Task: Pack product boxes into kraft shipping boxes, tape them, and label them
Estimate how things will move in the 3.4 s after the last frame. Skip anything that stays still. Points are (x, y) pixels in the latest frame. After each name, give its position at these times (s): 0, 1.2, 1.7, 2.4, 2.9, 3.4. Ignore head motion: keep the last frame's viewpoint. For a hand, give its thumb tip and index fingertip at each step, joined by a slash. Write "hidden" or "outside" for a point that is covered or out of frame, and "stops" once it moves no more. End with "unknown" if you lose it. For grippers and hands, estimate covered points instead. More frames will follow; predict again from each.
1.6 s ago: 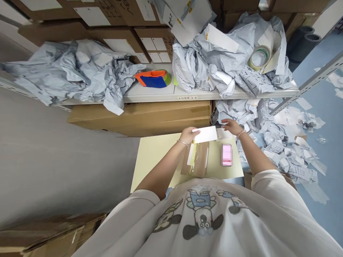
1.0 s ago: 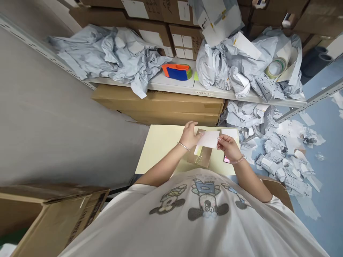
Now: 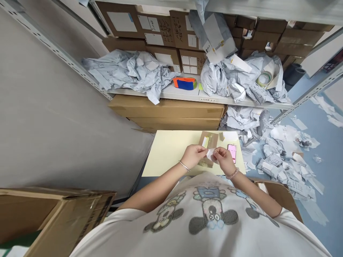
white shipping label: (211, 153) (208, 140) (208, 144) (210, 143) (209, 145) (207, 145)
left hand: (209, 151)/(208, 155) (204, 145)/(209, 143) (204, 153)/(208, 151) (207, 162)/(208, 155) (207, 164)/(205, 156) (203, 162)/(203, 152)

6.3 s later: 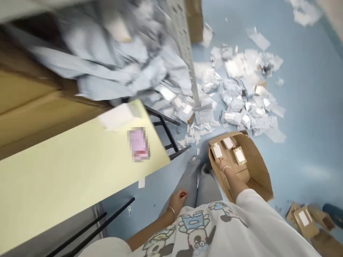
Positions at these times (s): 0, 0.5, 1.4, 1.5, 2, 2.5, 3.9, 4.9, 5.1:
green and white product box: hidden hidden hidden hidden outside outside (25, 227) (78, 186) (77, 190)
left hand: (189, 195)/(188, 195) outside/(115, 252) outside unknown
right hand: (218, 162)/(218, 157) (172, 178)/(171, 166) outside outside outside outside outside/(17, 210) (71, 186)/(84, 168) (59, 201)/(75, 181)

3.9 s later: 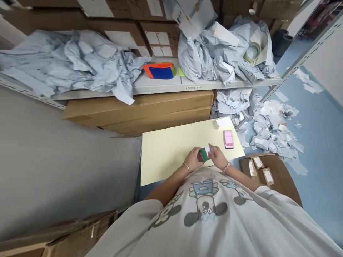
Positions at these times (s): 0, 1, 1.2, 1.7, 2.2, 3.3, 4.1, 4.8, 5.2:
green and white product box: (204, 153) (207, 147) (206, 149) (203, 146) (204, 144) (203, 144) (194, 144) (198, 150) (198, 150)
pale green bottle: hidden hidden hidden hidden hidden (204, 145) (216, 125) (203, 130) (201, 131)
left hand: (203, 161)/(203, 151) (205, 154)/(205, 144) (203, 155)/(205, 145) (203, 153)/(198, 144) (203, 147)/(200, 147) (205, 153)/(204, 139) (201, 146)/(190, 129) (200, 145)/(193, 134) (195, 142)/(173, 131)
right hand: (209, 153)/(208, 144) (213, 144)/(213, 139) (208, 149)/(210, 143) (211, 134)/(212, 137) (205, 139)/(210, 133) (205, 150)/(205, 142) (228, 106)/(216, 101) (220, 110)/(210, 111) (212, 128)/(210, 116)

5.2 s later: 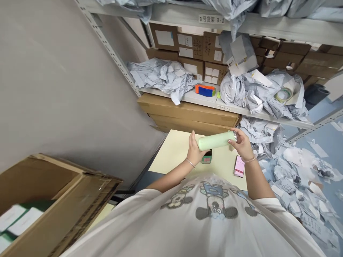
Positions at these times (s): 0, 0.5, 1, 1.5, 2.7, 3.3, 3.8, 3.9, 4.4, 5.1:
green and white product box: (207, 156) (205, 158) (205, 159) (206, 159) (207, 158) (209, 158) (209, 157) (209, 158) (210, 156) (178, 134)
pale green bottle: (217, 140) (209, 147) (207, 152) (206, 155) (206, 156) (209, 155) hidden hidden hidden hidden
left hand: (208, 150)/(195, 132) (201, 151)/(202, 153) (201, 150)/(200, 157) (202, 152)/(202, 159) (202, 153)/(202, 156) (205, 152)/(205, 155) (205, 155)/(205, 152) (206, 156)/(206, 152) (209, 164)/(208, 159) (178, 137)/(174, 134)
right hand: (227, 139)/(229, 129) (212, 151)/(210, 143) (211, 156)/(204, 149) (207, 162)/(201, 152) (206, 154)/(205, 153) (213, 146)/(213, 144) (211, 159)/(210, 158) (211, 161)/(209, 159) (213, 165)/(211, 157) (216, 140)/(218, 134)

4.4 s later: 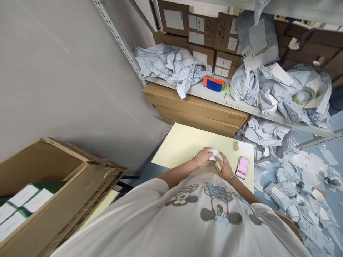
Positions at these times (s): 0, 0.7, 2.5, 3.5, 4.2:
green and white product box: (213, 156) (181, 129) (179, 131) hidden hidden
left hand: (211, 163)/(211, 158) (181, 132)/(178, 129) (129, 188)/(136, 184) unknown
right hand: (215, 165)/(214, 156) (221, 140)/(224, 134) (192, 160)/(195, 161) unknown

